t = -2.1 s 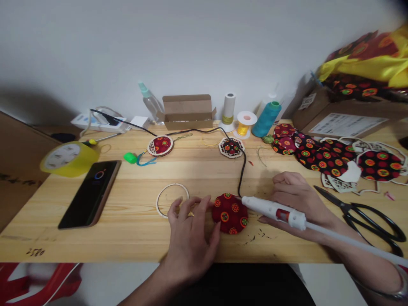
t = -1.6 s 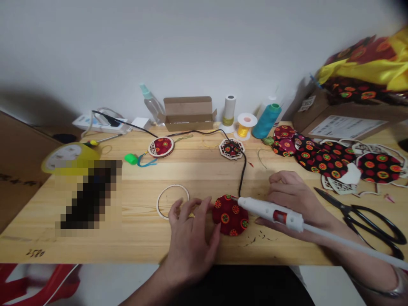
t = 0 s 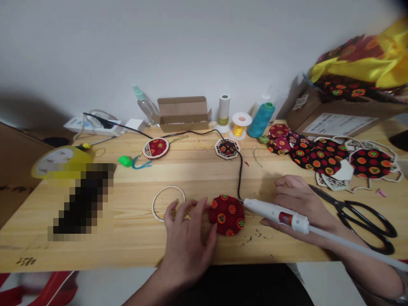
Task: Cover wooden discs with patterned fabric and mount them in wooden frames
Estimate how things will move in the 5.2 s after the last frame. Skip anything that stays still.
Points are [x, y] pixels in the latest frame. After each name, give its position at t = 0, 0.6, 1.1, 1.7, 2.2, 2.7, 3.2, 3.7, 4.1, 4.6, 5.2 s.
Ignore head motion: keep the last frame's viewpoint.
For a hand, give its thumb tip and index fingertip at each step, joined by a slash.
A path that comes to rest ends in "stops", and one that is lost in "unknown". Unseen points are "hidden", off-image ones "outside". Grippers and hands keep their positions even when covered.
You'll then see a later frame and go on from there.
white hot glue gun: [281, 217] [284, 208] [291, 189] [281, 188] [288, 191] stops
thin wooden ring frame: [169, 204] [169, 204] [169, 204] [166, 201] [222, 217] [232, 222] [228, 218] [231, 222] [228, 215] stops
left hand: [209, 221]/[210, 199] [208, 222]/[210, 200] [180, 215]/[177, 204] [172, 217]/[173, 214] [208, 243]/[223, 241] [223, 243]/[217, 211] [209, 233]/[218, 220] [205, 242]/[225, 229] [217, 226]/[218, 207] [219, 230]/[217, 207] [218, 231]/[217, 207]
right hand: [263, 217]/[279, 214] [265, 204]/[277, 204] [291, 180]/[292, 179] [299, 195]/[283, 181] [252, 221]/[242, 215] [239, 212]/[238, 215] [242, 210]/[240, 212] [241, 211]/[235, 202] [242, 205]/[235, 200] [238, 222]/[229, 201] [237, 224]/[229, 205]

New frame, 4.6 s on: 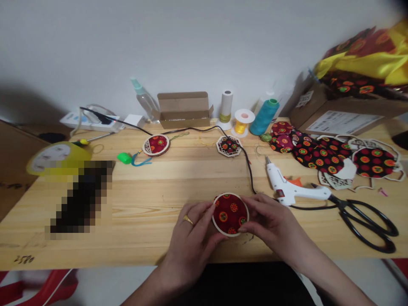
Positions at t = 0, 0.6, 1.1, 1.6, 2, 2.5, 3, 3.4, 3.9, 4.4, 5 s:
left hand: [221, 228]/[219, 206] [220, 230]/[219, 206] [221, 229]/[218, 206] [220, 229]/[217, 205] [225, 232]/[216, 198] [223, 227]/[216, 193] stops
right hand: [240, 221]/[231, 200] [239, 223]/[231, 203] [238, 223]/[231, 204] [238, 223]/[231, 202] [238, 222]/[230, 203] [238, 224]/[229, 203] [238, 223]/[229, 201] [240, 223]/[238, 194] [261, 210]/[252, 192] [260, 210]/[254, 192] [239, 222]/[231, 197]

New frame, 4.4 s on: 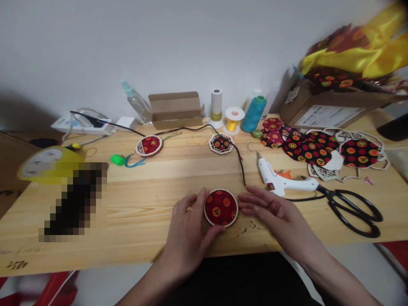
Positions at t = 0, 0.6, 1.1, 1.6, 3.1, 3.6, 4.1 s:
left hand: [216, 221]/[206, 189] [216, 221]/[208, 187] [218, 223]/[212, 187] [218, 223]/[212, 188] [217, 221]/[212, 188] [228, 223]/[226, 185] [228, 218]/[227, 184]
right hand: [250, 203]/[246, 187] [232, 217]/[222, 192] [231, 218]/[224, 192] [232, 218]/[223, 191] [260, 195]/[259, 171] [274, 200]/[266, 185] [268, 204]/[257, 190]

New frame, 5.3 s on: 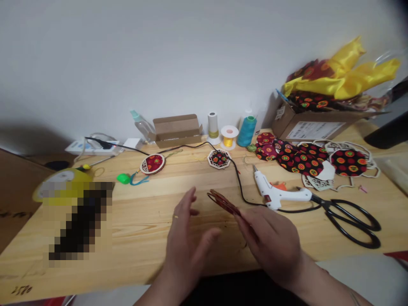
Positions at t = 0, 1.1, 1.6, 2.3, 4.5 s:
red and black fabric-covered disc: [224, 202] [222, 220] [225, 210] [226, 217] [219, 218]
left hand: [215, 222]/[194, 187] [208, 211]/[217, 208] [213, 198]/[220, 203] [224, 221]/[239, 221] unknown
right hand: [242, 217]/[237, 216] [232, 256]/[223, 240] [221, 243]/[223, 242] [217, 254]/[215, 239] [300, 162]/[304, 148]

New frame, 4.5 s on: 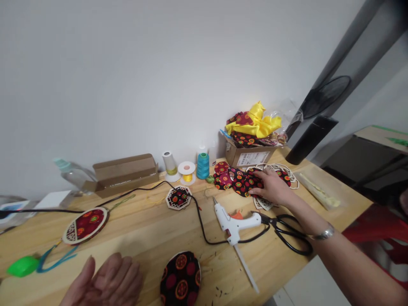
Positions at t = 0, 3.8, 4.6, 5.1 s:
red fan ornament with blue tassel: [86, 225] [86, 225] [74, 241] [55, 251]

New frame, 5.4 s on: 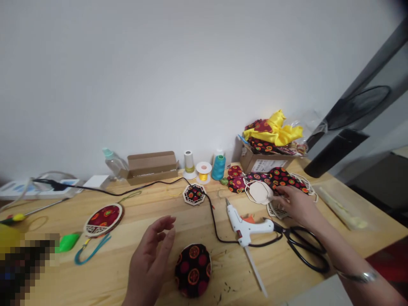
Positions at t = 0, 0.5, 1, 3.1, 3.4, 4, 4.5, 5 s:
plain wooden disc with frame: [258, 192] [259, 190] [261, 180] [234, 174] stops
black patterned fabric piece: hidden hidden hidden [272, 181] [275, 175] [267, 191] [267, 191] hidden
black patterned fabric disc with wooden frame: hidden hidden hidden hidden hidden [293, 192] [298, 186] [262, 183]
right hand: [274, 194]/[275, 188] [266, 189]/[268, 186] [266, 180]/[266, 184] [277, 181]/[279, 176] [276, 174]/[277, 171] [290, 185]/[292, 180] [297, 178]/[295, 178] [264, 173]/[262, 173]

